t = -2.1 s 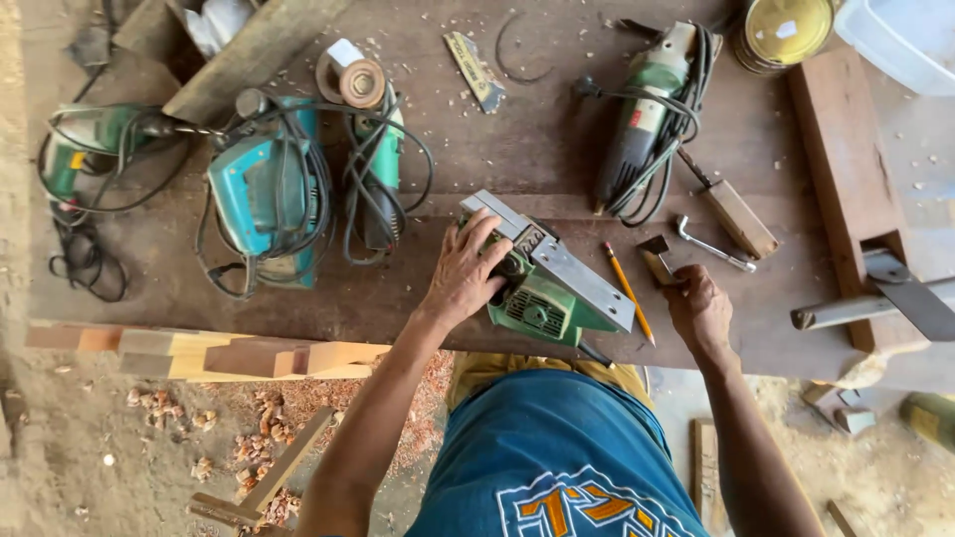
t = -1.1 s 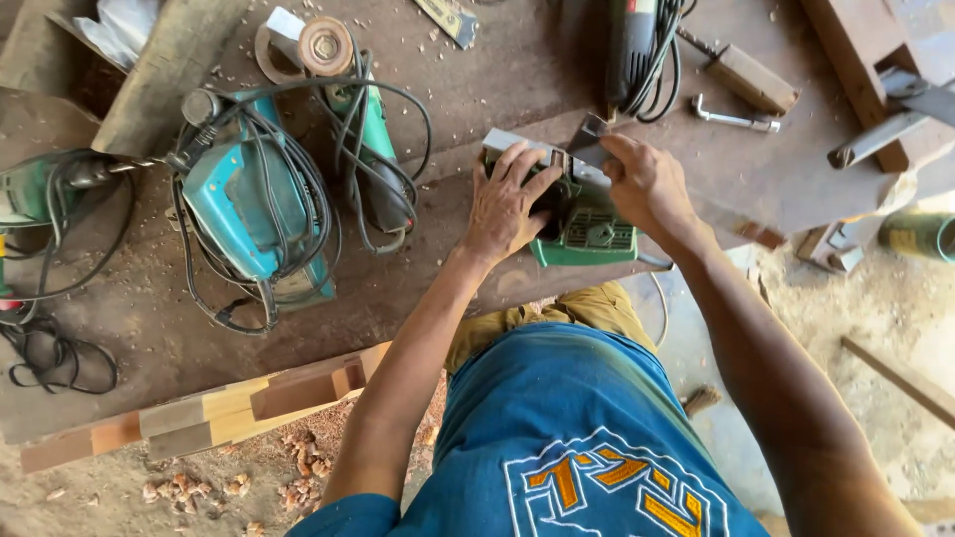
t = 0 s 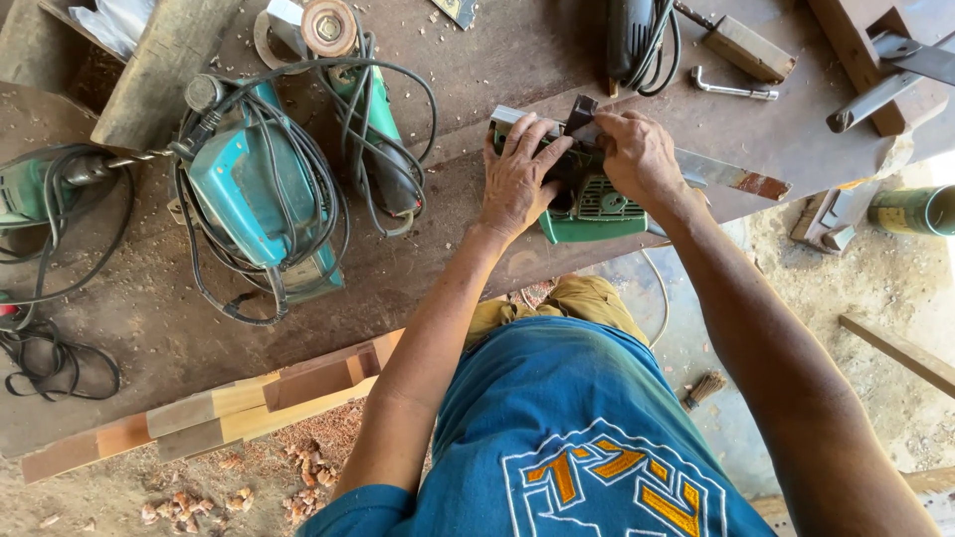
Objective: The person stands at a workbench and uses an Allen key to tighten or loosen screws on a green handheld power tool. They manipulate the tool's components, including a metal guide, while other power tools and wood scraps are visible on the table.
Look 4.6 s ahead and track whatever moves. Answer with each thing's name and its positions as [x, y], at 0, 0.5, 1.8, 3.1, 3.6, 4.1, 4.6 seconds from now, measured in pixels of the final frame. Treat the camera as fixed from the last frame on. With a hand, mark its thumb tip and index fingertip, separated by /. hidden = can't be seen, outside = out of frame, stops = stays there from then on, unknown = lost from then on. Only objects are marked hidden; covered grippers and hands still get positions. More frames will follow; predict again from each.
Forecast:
right hand: [613, 140]/[594, 118] [610, 139]/[591, 118] [605, 132]/[591, 116] [601, 125]/[584, 118] [600, 124]/[583, 119] [605, 136]/[590, 123] [598, 136]/[589, 127]

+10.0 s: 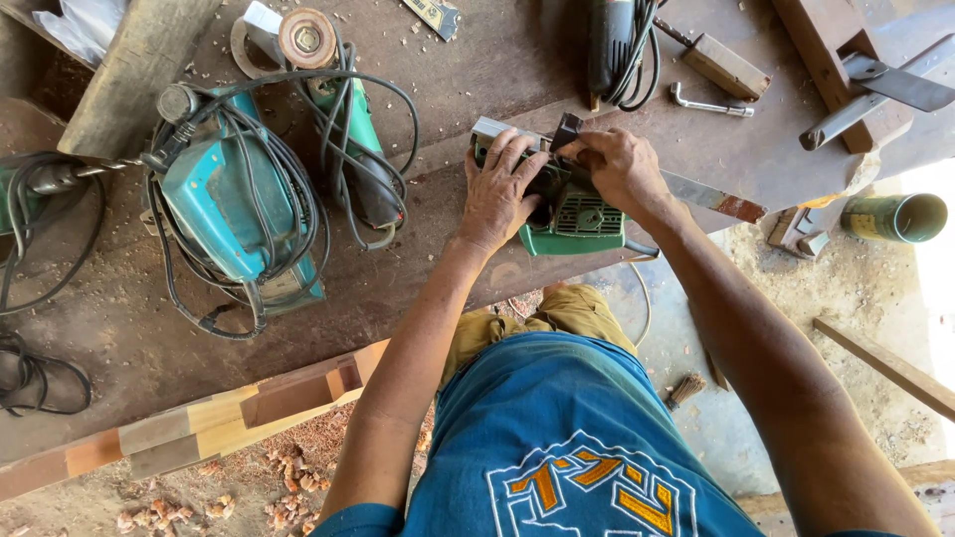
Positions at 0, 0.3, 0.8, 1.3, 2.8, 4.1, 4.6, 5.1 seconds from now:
green electric planer: [561, 197] [562, 196] [562, 192] [560, 193] [553, 216] stops
long flat metal guide with rusty tip: [667, 180] [667, 179] [676, 169] [667, 164] hidden [834, 283] [740, 172] [729, 177]
left hand: [535, 199]/[546, 156] [534, 200]/[545, 156] [535, 198]/[545, 154] [535, 200]/[543, 154] outside [385, 145]/[335, 97] [445, 260]/[429, 241] [460, 265]/[447, 252]
right hand: [578, 153]/[571, 144] [578, 152]/[568, 144] [587, 135]/[574, 126] [580, 138]/[573, 126] [581, 200]/[581, 196] [669, 184]/[681, 160] [678, 184]/[676, 185] [665, 195]/[680, 199]

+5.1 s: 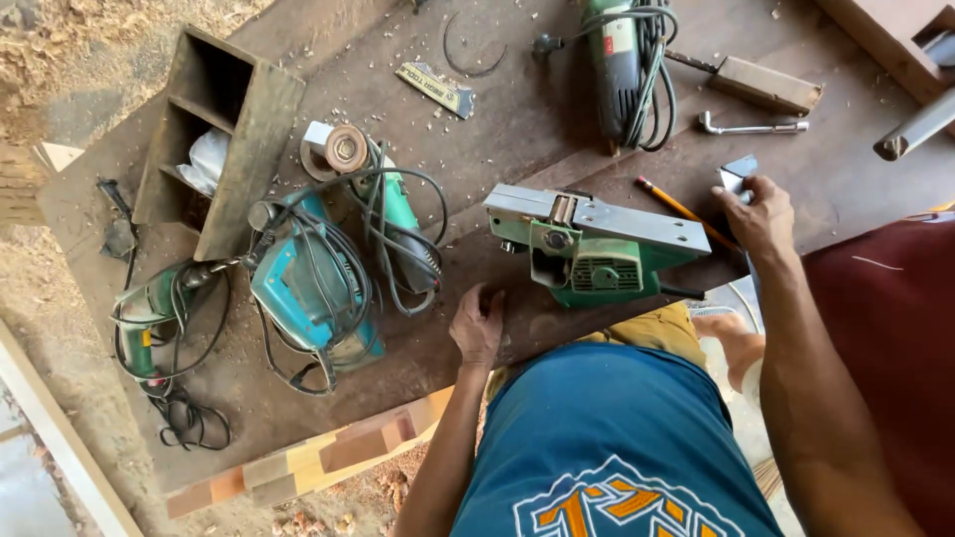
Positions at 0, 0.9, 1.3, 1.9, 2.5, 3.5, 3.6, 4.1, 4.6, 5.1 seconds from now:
green electric planer: [594, 243] [594, 243] [594, 243] [586, 258] [573, 254] [575, 253] stops
long flat metal guide with rusty tip: [739, 182] [744, 180] [732, 170] [802, 173] stops
silver L-shaped wrench: [754, 128] [754, 128] [754, 128] [754, 128] [754, 128] [754, 128] [754, 128] [707, 131] [710, 130] [687, 155]
left hand: [499, 294]/[485, 285] [512, 292]/[489, 284] [513, 299]/[489, 287] [547, 261]/[479, 265] [560, 246]/[493, 236] [561, 242]/[492, 228] [563, 241]/[493, 225] [559, 242]/[492, 227] [559, 241]/[495, 224] [558, 233]/[489, 223]
right hand: [718, 192]/[741, 191] [719, 189]/[745, 182] [718, 189]/[731, 174] [671, 209]/[669, 189] [637, 250]/[632, 236] [705, 155]/[698, 143] [708, 154]/[699, 142] [706, 153]/[699, 141] [712, 148]/[706, 139] [688, 162]/[698, 133]

